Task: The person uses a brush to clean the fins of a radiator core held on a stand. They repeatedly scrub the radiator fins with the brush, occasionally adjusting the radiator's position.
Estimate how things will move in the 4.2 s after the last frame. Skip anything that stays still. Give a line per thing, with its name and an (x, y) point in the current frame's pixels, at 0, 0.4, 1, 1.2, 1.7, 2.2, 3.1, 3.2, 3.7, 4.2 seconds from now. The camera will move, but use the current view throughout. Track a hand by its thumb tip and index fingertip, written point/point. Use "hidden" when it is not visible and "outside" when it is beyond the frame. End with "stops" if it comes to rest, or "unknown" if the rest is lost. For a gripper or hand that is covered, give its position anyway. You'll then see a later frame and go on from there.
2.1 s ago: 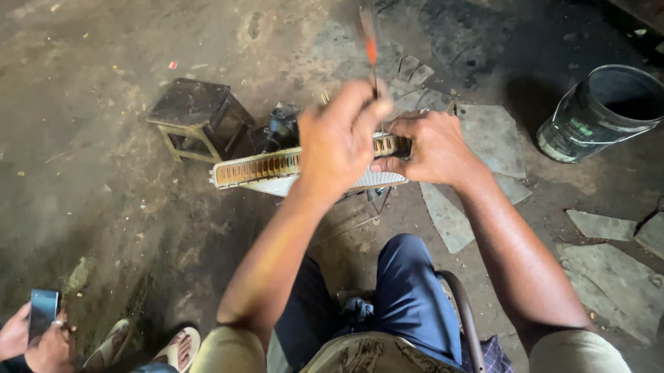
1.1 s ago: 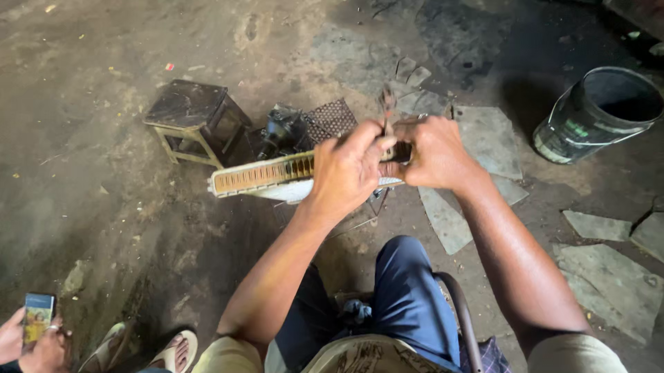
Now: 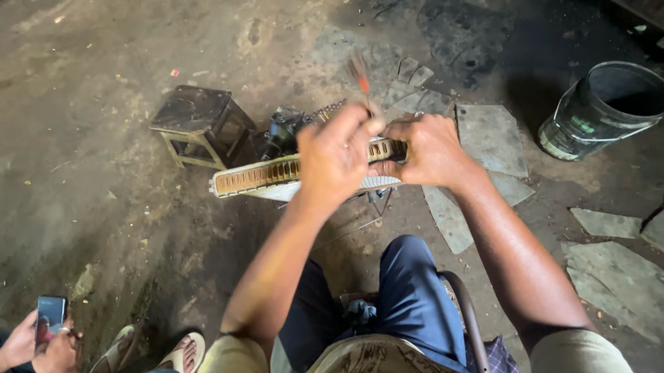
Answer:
radiator core: (305, 174) (303, 176) (302, 169) (299, 175) (307, 175) (329, 168) (323, 167) (333, 163) stops
thin metal cleaning rod with orange band: (366, 98) (390, 109) (365, 77) (380, 67) (386, 118) (404, 101) (409, 112) (442, 62) (411, 91) (450, 43)
left hand: (381, 115)/(378, 112) (390, 132)/(388, 123) (374, 100)/(377, 100) (382, 102)/(379, 95) (379, 170)/(372, 121) (383, 162)/(369, 123) stops
right hand: (376, 175)/(388, 146) (377, 177)/(387, 148) (373, 173)/(384, 137) (376, 176)/(386, 146) (372, 174)/(392, 148) (392, 124)/(388, 112) (394, 128)/(390, 122) (407, 95)/(407, 91) (376, 132)/(377, 121) (432, 54)/(433, 52)

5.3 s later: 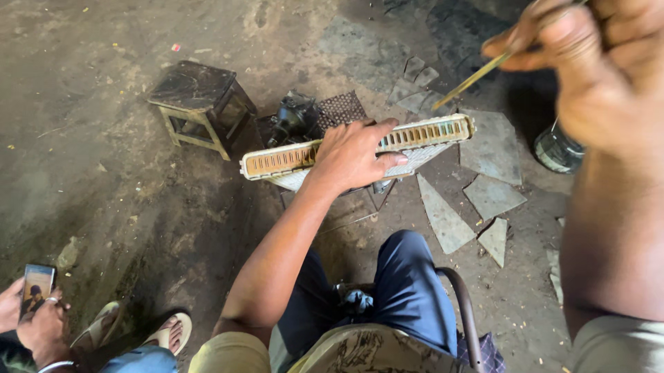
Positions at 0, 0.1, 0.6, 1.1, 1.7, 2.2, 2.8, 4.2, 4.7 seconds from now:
radiator core: (356, 153) (356, 156) (357, 155) (354, 155) (354, 155) (338, 171) (350, 169) (334, 161) (330, 163)
thin metal cleaning rod with orange band: (508, 54) (508, 59) (526, 57) (506, 64) (503, 64) (467, 79) (489, 64) (467, 85) (466, 100)
left hand: (404, 163)/(393, 124) (405, 163)/(395, 124) (406, 164)/(395, 124) (403, 163)/(394, 124) (403, 163)/(393, 128) (367, 246)/(367, 213) (46, 277)/(68, 275) (24, 280)/(32, 274) (311, 256)/(306, 229)
right hand: (541, 21)/(529, 34) (538, 28)/(528, 43) (495, 69)/(495, 67) (452, 107)/(444, 104) (441, 108)/(430, 104) (416, 139)/(413, 130) (427, 131)/(426, 124) (413, 135)/(413, 130) (409, 142)/(410, 138)

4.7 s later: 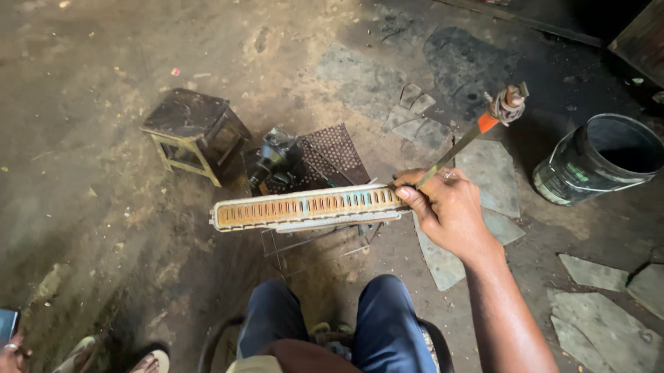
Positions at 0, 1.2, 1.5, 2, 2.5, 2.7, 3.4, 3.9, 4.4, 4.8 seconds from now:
radiator core: (316, 208) (349, 193) stops
thin metal cleaning rod with orange band: (459, 147) (528, 152) (530, 145) (545, 156) (487, 173) (493, 174) (542, 178) (479, 185) (541, 159) (477, 169)
left hand: (294, 308)/(290, 277) (346, 219)/(347, 168) (346, 217)/(345, 166) (346, 218)/(345, 169) (348, 222)/(348, 174) (349, 223)/(350, 173) (349, 222)/(349, 173) (349, 223)/(350, 174) (350, 221)/(350, 172) (350, 218)/(350, 169)
right hand: (399, 189)/(400, 184) (493, 153)/(483, 157) (436, 167)/(437, 169) (495, 157)/(491, 162) (435, 181)/(446, 164) (465, 164)/(462, 163) (514, 174)/(509, 176) (452, 177)/(455, 185) (504, 164)/(505, 174) (452, 166)/(454, 182)

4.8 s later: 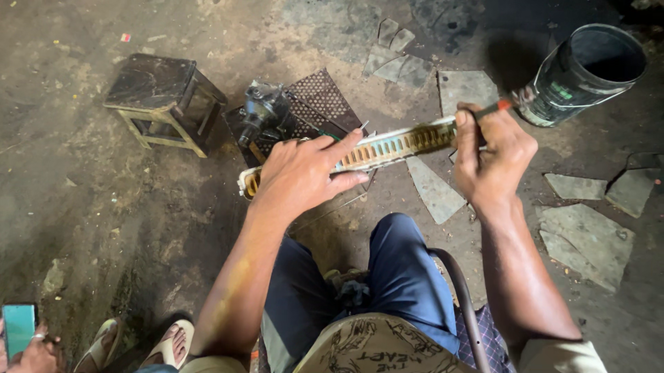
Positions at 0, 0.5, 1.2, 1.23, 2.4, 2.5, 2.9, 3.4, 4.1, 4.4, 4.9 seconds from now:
radiator core: (361, 154) (363, 155) (368, 154) (368, 157) (383, 158) (375, 162) (357, 188) (345, 207) (351, 199) (352, 195) (391, 135)
thin metal cleaning rod with orange band: (485, 112) (511, 93) (482, 103) (482, 103) (461, 89) (450, 97) (396, 159) (388, 182) (393, 178) (396, 168) (457, 90)
left hand: (364, 180)/(357, 130) (362, 182)/(354, 132) (364, 181)/(359, 130) (364, 185)/(361, 132) (365, 168)/(342, 141) (362, 172)/(343, 147) (348, 201)/(335, 188) (340, 217)/(329, 206) (343, 211)/(334, 197) (347, 207)/(336, 193) (354, 166)/(337, 138)
right hand: (464, 112)/(466, 130) (489, 95)/(487, 107) (483, 188)/(486, 173) (481, 194)/(485, 180) (472, 229)/(475, 218) (469, 231)/(472, 220) (456, 243)/(460, 229) (477, 255)/(480, 242) (459, 247)/(463, 234) stops

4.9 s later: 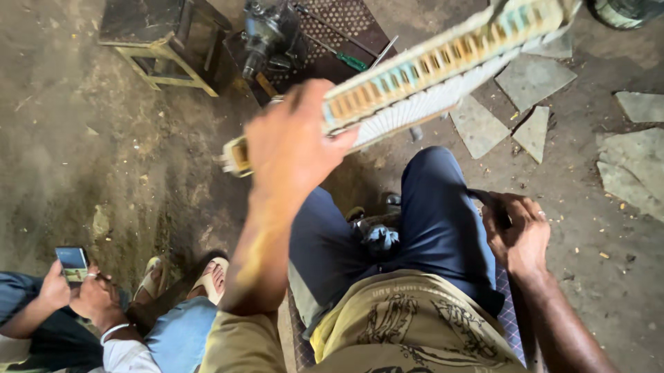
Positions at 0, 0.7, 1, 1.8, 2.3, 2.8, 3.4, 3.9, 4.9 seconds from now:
radiator core: (399, 85) (351, 73) (347, 68) (341, 82) (325, 96) (309, 108) (290, 99) (288, 97) (282, 109)
thin metal cleaning rod with orange band: (498, 8) hidden hidden outside (442, 10) (426, 13) outside outside outside
left hand: (353, 130)/(327, 96) (330, 97)/(294, 71) (329, 84)/(286, 63) (321, 121)/(288, 97) (327, 131)/(280, 86) (384, 105)/(352, 49) (353, 94)/(329, 44) (356, 98)/(329, 44) (360, 97)/(330, 50)
right hand: (488, 209)/(493, 195) (485, 212)/(490, 199) (485, 212)/(490, 199) (484, 208)/(490, 193) (452, 91)/(473, 51) (408, 22)/(407, 30) outside outside outside/(348, 12)

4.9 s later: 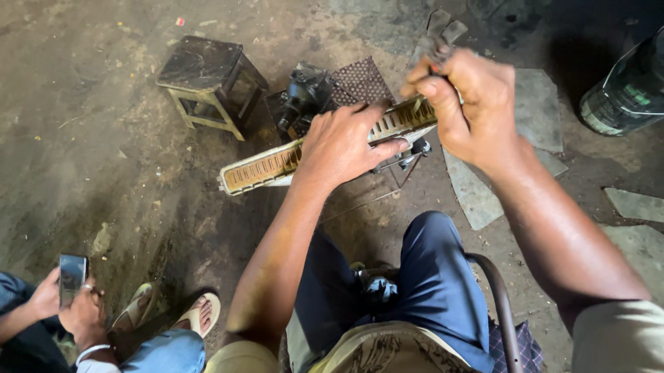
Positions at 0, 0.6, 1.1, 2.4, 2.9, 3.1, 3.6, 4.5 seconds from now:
thin metal cleaning rod with orange band: (431, 75) (446, 45) (459, 53) (448, 61) (448, 57) (441, 20) (428, 86) (424, 43)
left hand: (406, 146)/(385, 107) (406, 145)/(384, 103) (405, 145)/(382, 107) (405, 149)/(382, 106) (438, 90)/(433, 65) (448, 44)/(437, 32) (420, 106)/(421, 90) (429, 78)/(423, 68)
right hand: (418, 69)/(420, 81) (460, 38)/(440, 44) (455, 45)/(439, 48) (441, 69)/(422, 69) (420, 84)/(421, 74) (425, 79)/(428, 80) (416, 85)/(413, 69) (437, 80)/(426, 79)

